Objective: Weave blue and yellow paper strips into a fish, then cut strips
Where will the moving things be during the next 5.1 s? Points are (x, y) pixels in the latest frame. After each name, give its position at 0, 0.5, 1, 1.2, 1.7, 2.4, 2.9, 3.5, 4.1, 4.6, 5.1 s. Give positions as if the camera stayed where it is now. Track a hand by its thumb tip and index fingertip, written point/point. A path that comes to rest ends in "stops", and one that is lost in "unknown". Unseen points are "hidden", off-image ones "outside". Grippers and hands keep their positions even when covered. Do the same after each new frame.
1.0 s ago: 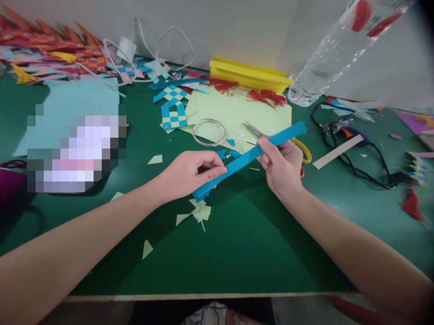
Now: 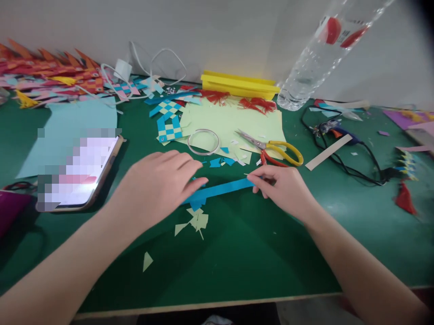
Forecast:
blue paper strip: (216, 190) (231, 191) (224, 188) (222, 187) (220, 188) (218, 184) (217, 182) (223, 177) (222, 175) (223, 179) (222, 180)
scissors with red and yellow handles: (266, 148) (266, 148) (266, 148) (266, 148) (265, 147) (271, 143) (274, 156) (275, 163) (270, 171) (269, 177) (270, 180)
left hand: (205, 179)/(198, 171) (220, 195)/(227, 193) (205, 187)/(219, 184) (203, 188)/(218, 184) (211, 187)/(218, 182) (212, 187)/(215, 181) (212, 186)/(219, 180) (216, 196)/(221, 179) (215, 195)/(222, 175) (214, 194)/(221, 178) (208, 187)/(220, 176)
right hand: (249, 177)/(248, 183) (246, 183)/(242, 185) (265, 175)/(258, 173) (292, 155)/(286, 146) (273, 162)/(277, 147) (281, 158)/(284, 144) (277, 169)/(283, 153) (279, 177)/(281, 154) (277, 183)/(276, 163) (278, 188)/(271, 169) (281, 190)/(272, 170)

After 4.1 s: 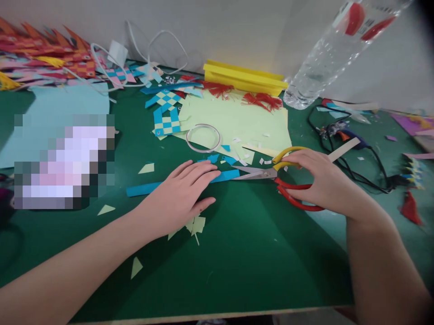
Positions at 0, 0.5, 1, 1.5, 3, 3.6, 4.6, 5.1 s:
blue paper strip: (222, 176) (224, 180) (223, 181) (163, 182) (168, 179) (169, 178) (220, 184) (223, 186)
scissors with red and yellow handles: (275, 173) (272, 180) (274, 183) (268, 184) (271, 186) (272, 190) (269, 187) (268, 187)
left hand: (214, 197)/(222, 176) (213, 196)/(221, 179) (207, 188)/(221, 177) (214, 198)/(229, 183) (220, 211)/(234, 182) (221, 210)/(235, 183) (208, 188)/(213, 186) (212, 190)/(217, 189)
right hand: (281, 186)/(281, 166) (282, 192)/(276, 171) (284, 195)/(277, 173) (278, 196)/(271, 174) (281, 197)/(273, 180) (280, 203)/(274, 183) (277, 203)/(270, 182) (277, 203)/(271, 179)

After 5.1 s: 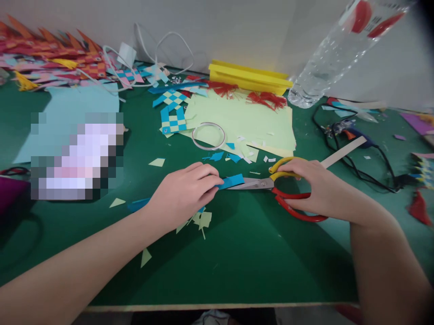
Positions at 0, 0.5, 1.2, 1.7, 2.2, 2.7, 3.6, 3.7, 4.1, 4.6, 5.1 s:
blue paper strip: (227, 182) (148, 203) hidden hidden (147, 202) (149, 197) (148, 201) stops
left hand: (217, 185)/(221, 185) (227, 208)/(241, 186) unknown

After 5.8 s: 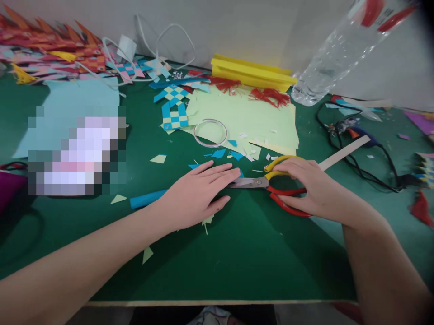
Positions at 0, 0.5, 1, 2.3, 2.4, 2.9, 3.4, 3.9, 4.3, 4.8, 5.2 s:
blue paper strip: (150, 198) (150, 198) (149, 198) (153, 199) (153, 198) (234, 177) (241, 176) (244, 176) stops
scissors with red and yellow handles: (267, 182) (261, 183) (260, 184) (256, 185) (256, 185) (262, 184) (270, 182) (273, 181) stops
left hand: (228, 196)/(241, 175) (227, 196)/(242, 175) (227, 197)/(242, 176) (233, 199)/(244, 175) (233, 199)/(245, 175) (228, 191)/(228, 185) (230, 194)/(237, 179) (227, 205)/(239, 179) (232, 212)/(243, 178) (233, 201)/(244, 179) (229, 213)/(244, 182)
right hand: (274, 195)/(270, 176) (268, 196)/(264, 177) (269, 199)/(265, 178) (264, 201)/(261, 179) (264, 200)/(261, 179) (268, 198)/(264, 177) (278, 196)/(272, 174) stops

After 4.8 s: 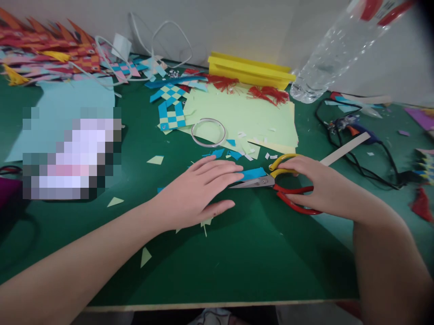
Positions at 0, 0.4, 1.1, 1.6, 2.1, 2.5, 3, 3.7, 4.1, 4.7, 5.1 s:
blue paper strip: (248, 175) (247, 175) (246, 176) (246, 176) (246, 176) (245, 176) (239, 183) (235, 180) (233, 180) (244, 173) (250, 171)
left hand: (233, 201)/(243, 179) (228, 214)/(243, 182) (228, 213)/(243, 180) (227, 211)/(242, 178) (228, 211)/(242, 179) (227, 211)/(241, 179) (227, 209)/(242, 178) (226, 193)/(241, 173) (222, 188)/(238, 174) (227, 189)/(239, 176) (233, 202)/(247, 183)

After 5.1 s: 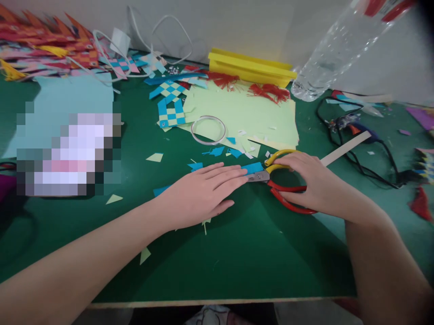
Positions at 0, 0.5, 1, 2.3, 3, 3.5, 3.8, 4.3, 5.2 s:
left hand: (232, 200)/(246, 181) (230, 200)/(242, 177) (229, 199)/(241, 176) (230, 199)/(242, 176) stops

